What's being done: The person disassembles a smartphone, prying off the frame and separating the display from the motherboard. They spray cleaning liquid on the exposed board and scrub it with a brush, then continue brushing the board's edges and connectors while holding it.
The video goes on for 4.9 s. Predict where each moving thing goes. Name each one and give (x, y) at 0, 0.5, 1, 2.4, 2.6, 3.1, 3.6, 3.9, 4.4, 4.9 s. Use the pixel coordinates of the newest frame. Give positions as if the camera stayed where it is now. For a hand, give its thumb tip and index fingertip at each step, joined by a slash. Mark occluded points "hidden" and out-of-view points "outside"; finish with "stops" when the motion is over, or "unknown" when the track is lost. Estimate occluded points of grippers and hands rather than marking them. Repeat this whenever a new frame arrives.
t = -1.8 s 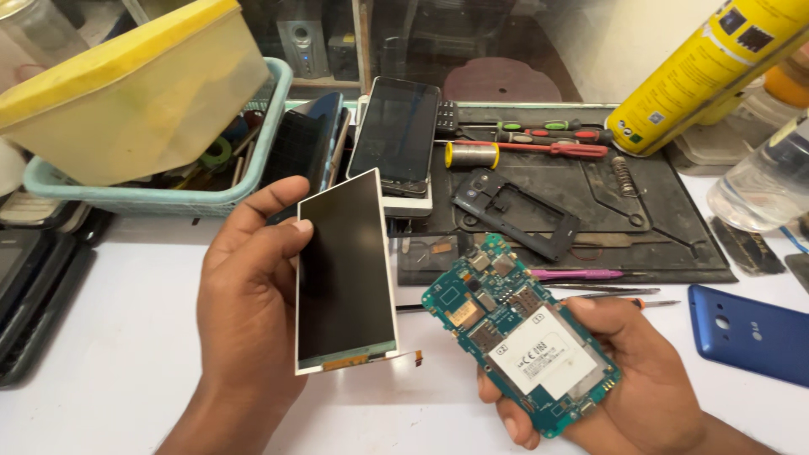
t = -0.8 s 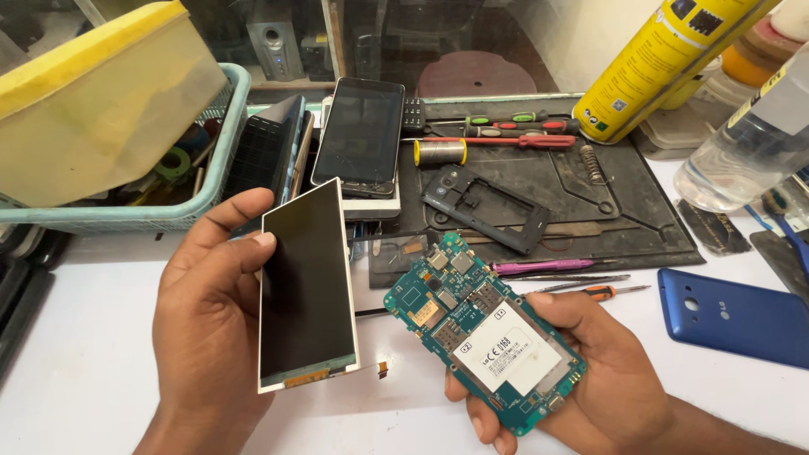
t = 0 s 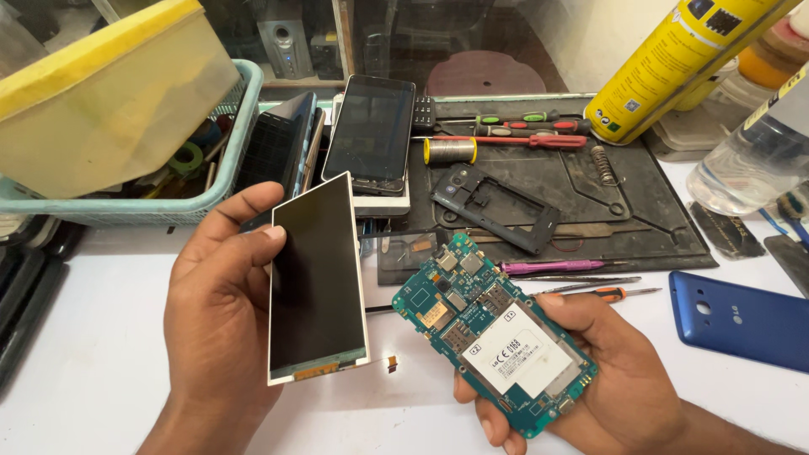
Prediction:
white-edged phone display panel: (317, 282) (320, 279) (327, 277) (331, 281) (332, 281) (333, 280) (349, 299) (348, 307) stops
green phone motherboard: (496, 334) (498, 333) (501, 333) (501, 333) (502, 333) (501, 333) (518, 306) stops
left hand: (264, 239)/(274, 199) (270, 231)/(276, 188) (272, 239)/(278, 197) (279, 230)/(284, 186) (277, 234)/(281, 188) (276, 235)/(282, 192) (295, 246)/(304, 203) (301, 249)/(324, 208) stops
right hand: (553, 295)/(467, 329) (553, 297)/(466, 326) (554, 298)/(469, 325) (554, 297)/(463, 319) (553, 299)/(464, 319) (554, 298)/(465, 321) (579, 278)/(484, 297) (588, 267)/(488, 281) (585, 270)/(487, 286) (587, 271)/(486, 290)

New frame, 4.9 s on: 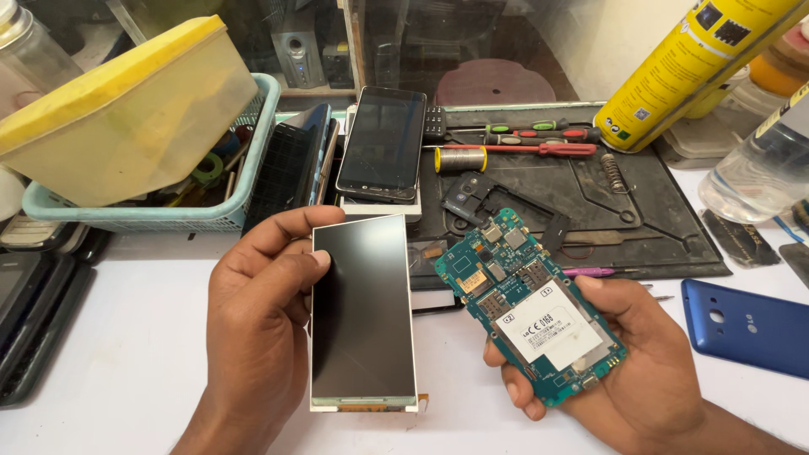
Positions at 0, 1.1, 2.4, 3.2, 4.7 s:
green phone motherboard: (530, 307) (527, 309) (523, 314) (519, 316) (486, 340)
right hand: (595, 279)/(495, 297) (592, 282)/(494, 300) (584, 284)/(492, 307) (580, 287)/(490, 310) (486, 395)/(507, 287)

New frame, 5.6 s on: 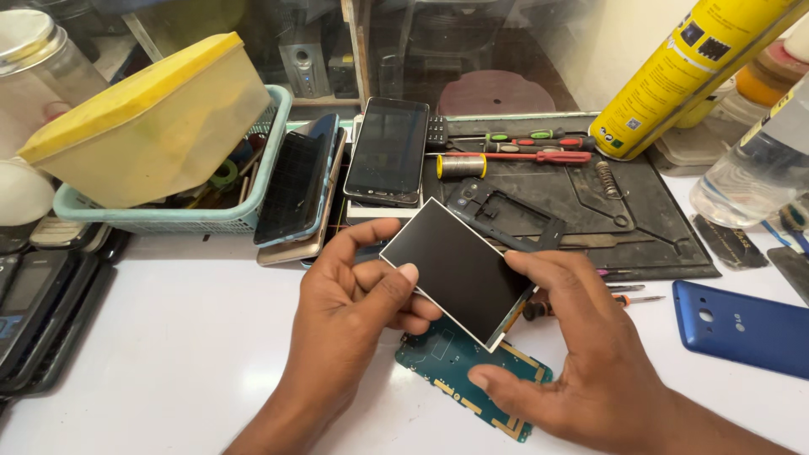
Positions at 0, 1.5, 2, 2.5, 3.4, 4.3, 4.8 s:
white-edged phone display panel: (460, 272) (515, 237) (492, 251) stops
green phone motherboard: (470, 377) (481, 383) (480, 372) (493, 350) (434, 277) (402, 257) (361, 238)
clear spray bottle: (758, 164) (758, 164) (758, 164) (758, 164) (731, 363) (578, 348) (512, 357)
left hand: (408, 266)/(397, 231) (449, 414)/(468, 303) (473, 411)/(460, 314) (483, 385)/(470, 300) (390, 258)/(464, 259) (338, 238)/(424, 218) (289, 232)/(382, 196)
right hand: (480, 376)/(512, 254) (502, 285)/(542, 205) (652, 188)/(749, 123) (760, 99)/outside (808, 347)/outside (531, 402)/(565, 242) (473, 412)/(447, 269)

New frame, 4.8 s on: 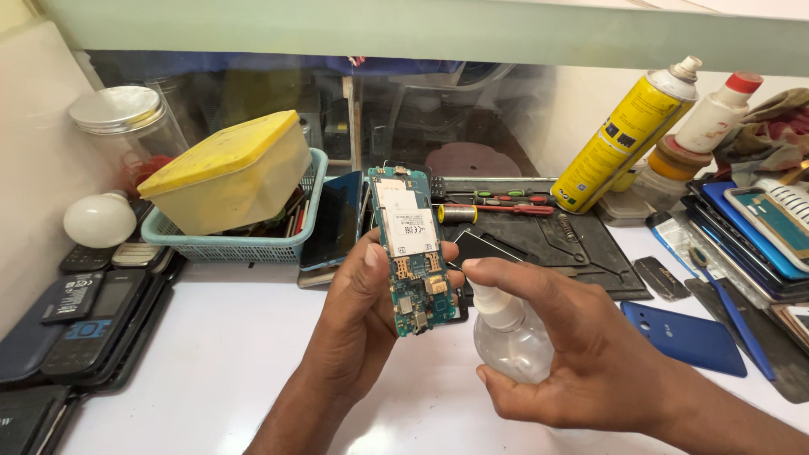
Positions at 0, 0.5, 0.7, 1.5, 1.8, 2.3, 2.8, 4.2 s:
green phone motherboard: (412, 250) (410, 254) (410, 254) (414, 257) (424, 272) (455, 306) (448, 320) (477, 378)
clear spray bottle: (512, 339) (513, 333) (514, 331) (525, 324) (578, 332) (711, 197) (676, 193) (656, 219)
blue toothbrush: (734, 315) (734, 315) (734, 315) (734, 315) (734, 315) (734, 315) (734, 315) (699, 318)
left hand: (370, 243)/(416, 229) (367, 245)/(414, 228) (365, 246)/(412, 228) (375, 245)/(419, 236) (391, 249)/(433, 247) (436, 293)/(463, 292) (430, 303)/(450, 300) (457, 344)/(454, 347)
right hand: (488, 375)/(475, 264) (486, 370)/(475, 263) (491, 368)/(481, 256) (496, 355)/(495, 239) (544, 322)/(579, 203) (713, 169)/outside (665, 162)/(764, 108) (697, 329)/(700, 308)

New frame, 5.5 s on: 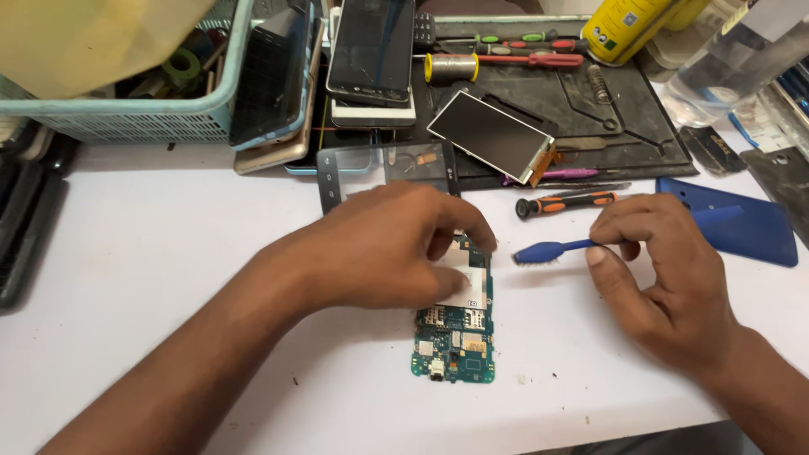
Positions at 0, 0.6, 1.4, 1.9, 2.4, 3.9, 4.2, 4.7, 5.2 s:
green phone motherboard: (455, 310) (424, 302) (434, 303) (438, 298) (439, 299) (443, 295) (443, 295) (440, 289) (455, 292)
blue toothbrush: (626, 236) (502, 204) (494, 207) (497, 214) (503, 202) (508, 204) (511, 198) (534, 168) (545, 158)
left hand: (445, 292)/(470, 255) (405, 283)/(387, 248) (416, 300)/(403, 259) (424, 298)/(407, 255) (419, 299)/(402, 261) (429, 298)/(410, 256) (427, 296)/(407, 257) (413, 293)/(450, 210) (440, 333)/(466, 220)
right hand: (596, 253)/(606, 235) (509, 247)/(509, 230) (497, 278)/(501, 257) (513, 274)/(519, 259) (514, 270)/(518, 255) (501, 279)/(502, 263) (507, 276)/(508, 257) (538, 212)/(545, 186) (538, 203)/(546, 182)

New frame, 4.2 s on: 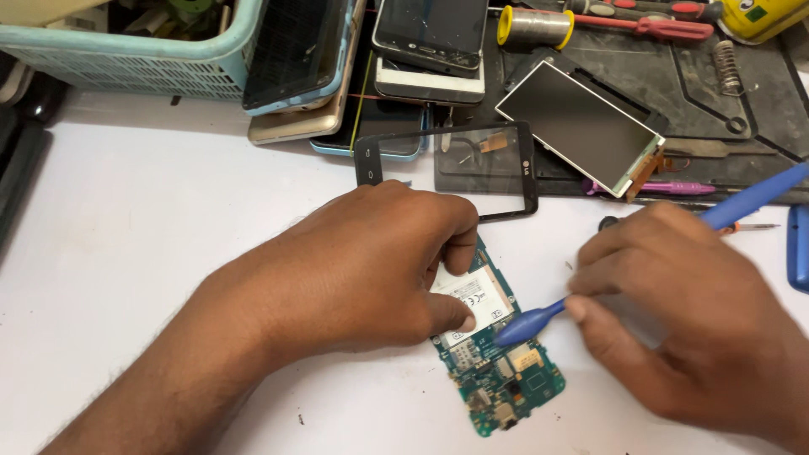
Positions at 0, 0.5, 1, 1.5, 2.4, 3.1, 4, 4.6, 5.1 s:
green phone motherboard: (490, 335) (490, 331) (506, 332) (511, 336) (502, 335) stops
blue toothbrush: (652, 255) (693, 223) (707, 217) (710, 215) (654, 252) (659, 248) (688, 228) (684, 238) (673, 241)
left hand: (469, 333)/(448, 276) (454, 331)/(515, 227) (481, 382)/(531, 239) (480, 389)/(489, 306) (491, 392)/(500, 295) (480, 391)/(491, 298) (481, 394)/(496, 297) stops
right hand: (572, 314)/(578, 292) (630, 240)/(645, 205) (633, 230)/(648, 201) (641, 229)/(655, 201) (584, 294)/(591, 279) (589, 293)/(597, 281) (625, 286)/(628, 274) (626, 292)/(630, 280) (623, 298)/(624, 289)

